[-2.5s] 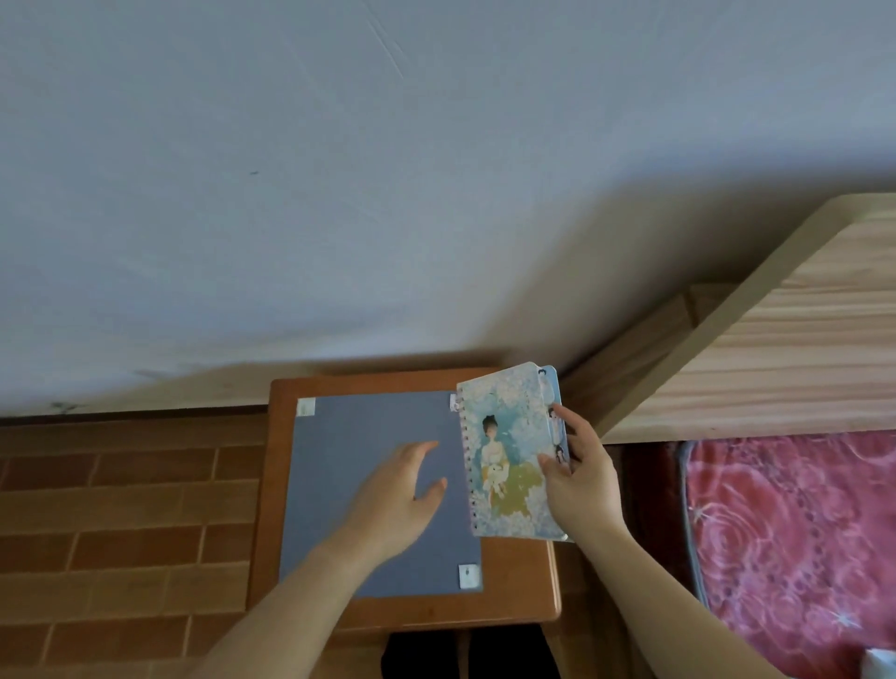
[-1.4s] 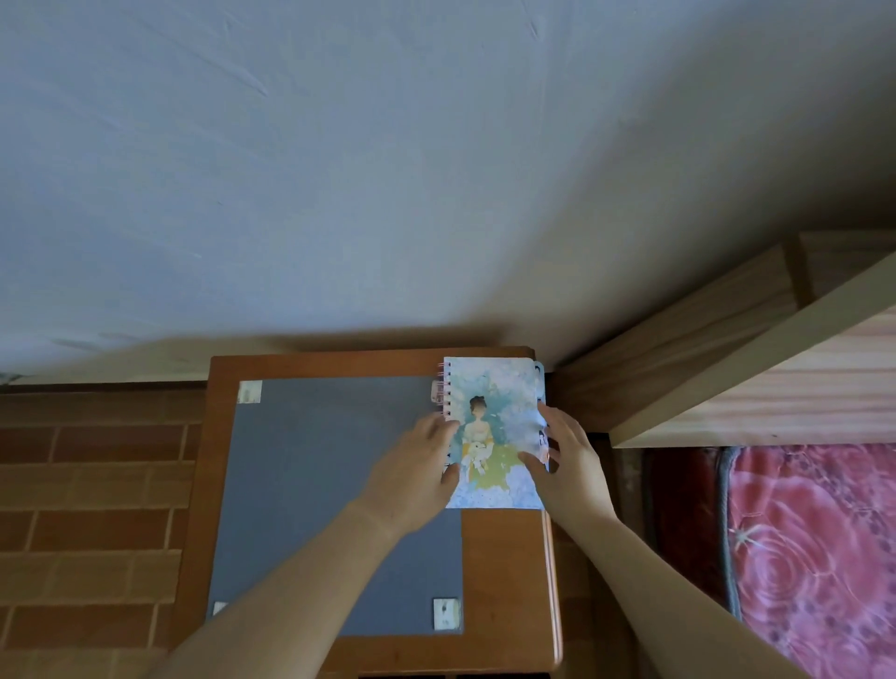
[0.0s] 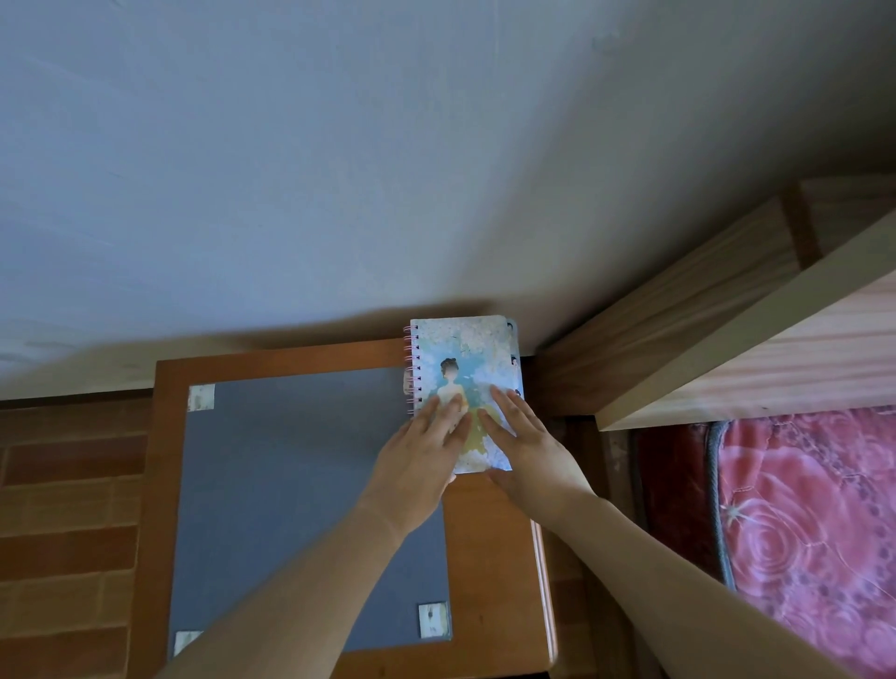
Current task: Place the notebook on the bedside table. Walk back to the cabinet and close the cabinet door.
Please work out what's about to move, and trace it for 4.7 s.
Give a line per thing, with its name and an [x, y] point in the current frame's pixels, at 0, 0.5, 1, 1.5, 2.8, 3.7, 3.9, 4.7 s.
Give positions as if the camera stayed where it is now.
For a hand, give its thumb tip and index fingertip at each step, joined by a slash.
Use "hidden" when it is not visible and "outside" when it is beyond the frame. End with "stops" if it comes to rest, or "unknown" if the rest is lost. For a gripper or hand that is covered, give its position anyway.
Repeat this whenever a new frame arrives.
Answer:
illustrated spiral notebook: [465, 395] [465, 396] [463, 407] [419, 591] [419, 591] hidden hidden hidden
left hand: [436, 502]/[454, 432] [453, 455]/[470, 400] [437, 463]/[443, 387] unknown
right hand: [488, 460]/[476, 402] [487, 463]/[476, 404] [493, 465]/[506, 393] unknown

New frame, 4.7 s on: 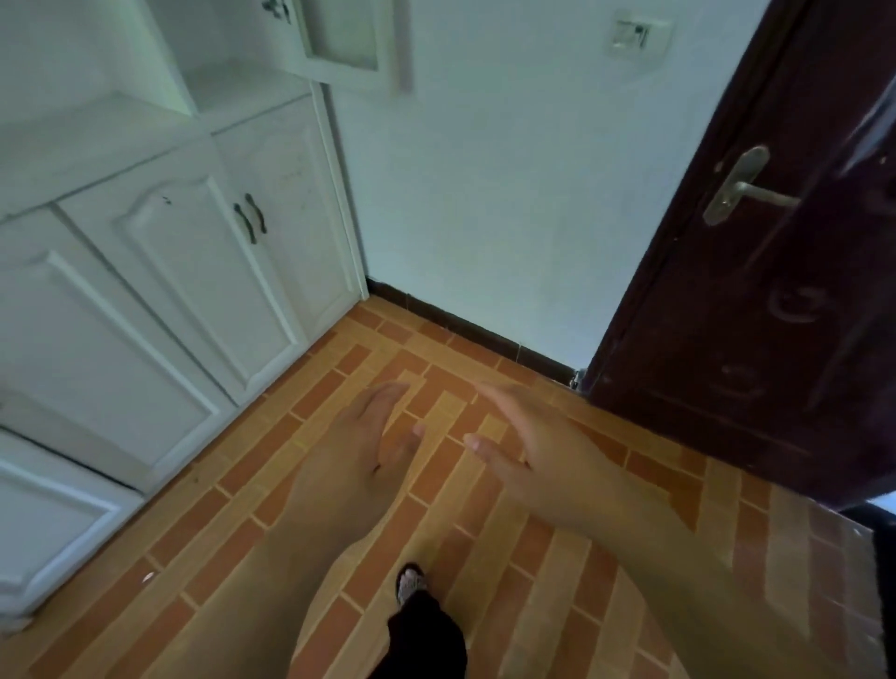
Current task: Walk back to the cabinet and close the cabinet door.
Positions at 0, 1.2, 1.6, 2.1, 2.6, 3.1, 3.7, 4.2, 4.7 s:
white glass-panel cabinet door: [343, 36] [343, 36] [343, 36] [343, 36] [343, 36] outside outside outside outside
left hand: [423, 424]/[416, 371] [388, 6]/[382, 1] outside outside outside outside outside outside outside
right hand: [462, 433]/[464, 373] [398, 13]/[394, 2] outside outside outside outside outside outside outside

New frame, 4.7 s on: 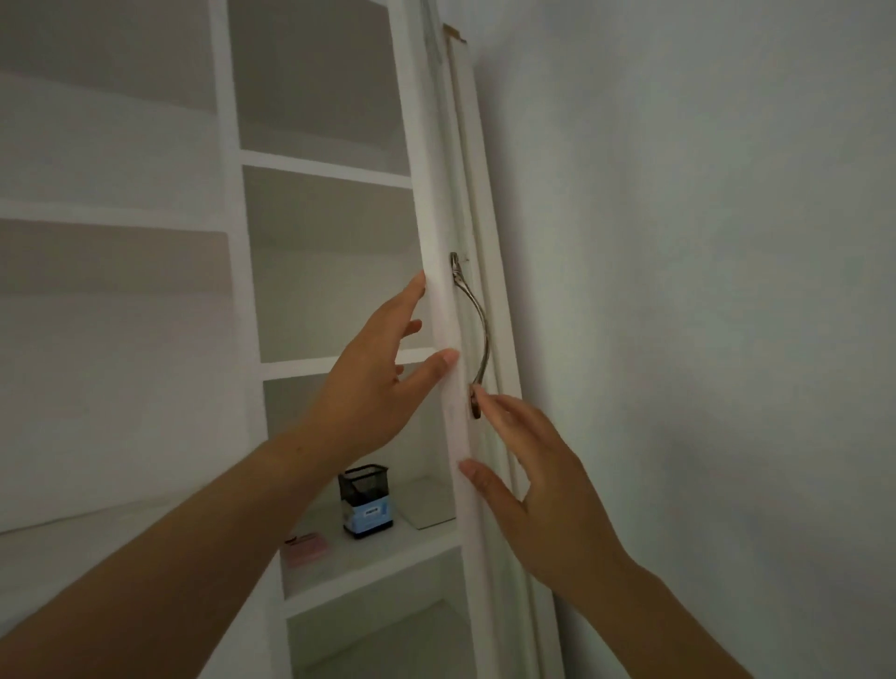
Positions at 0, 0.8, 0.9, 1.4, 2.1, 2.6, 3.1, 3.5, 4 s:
white glass-panel cabinet door: [469, 336] [398, 341] [395, 343] [392, 340] [392, 363] [391, 367] stops
left hand: [454, 349]/[425, 265] [323, 393]/[292, 308] [313, 393]/[288, 316] [308, 445]/[269, 385] [317, 505]/[293, 443] [314, 509]/[290, 449] [315, 517]/[291, 450] [307, 536]/[286, 461] [329, 507]/[304, 438]
right hand: [460, 455]/[473, 380] [337, 469]/[358, 400] [334, 467]/[351, 398] [324, 483]/[334, 408] [354, 501]/[364, 423] [350, 511]/[359, 431] [354, 527]/[358, 446] [350, 532]/[353, 450] [354, 508]/[350, 446]

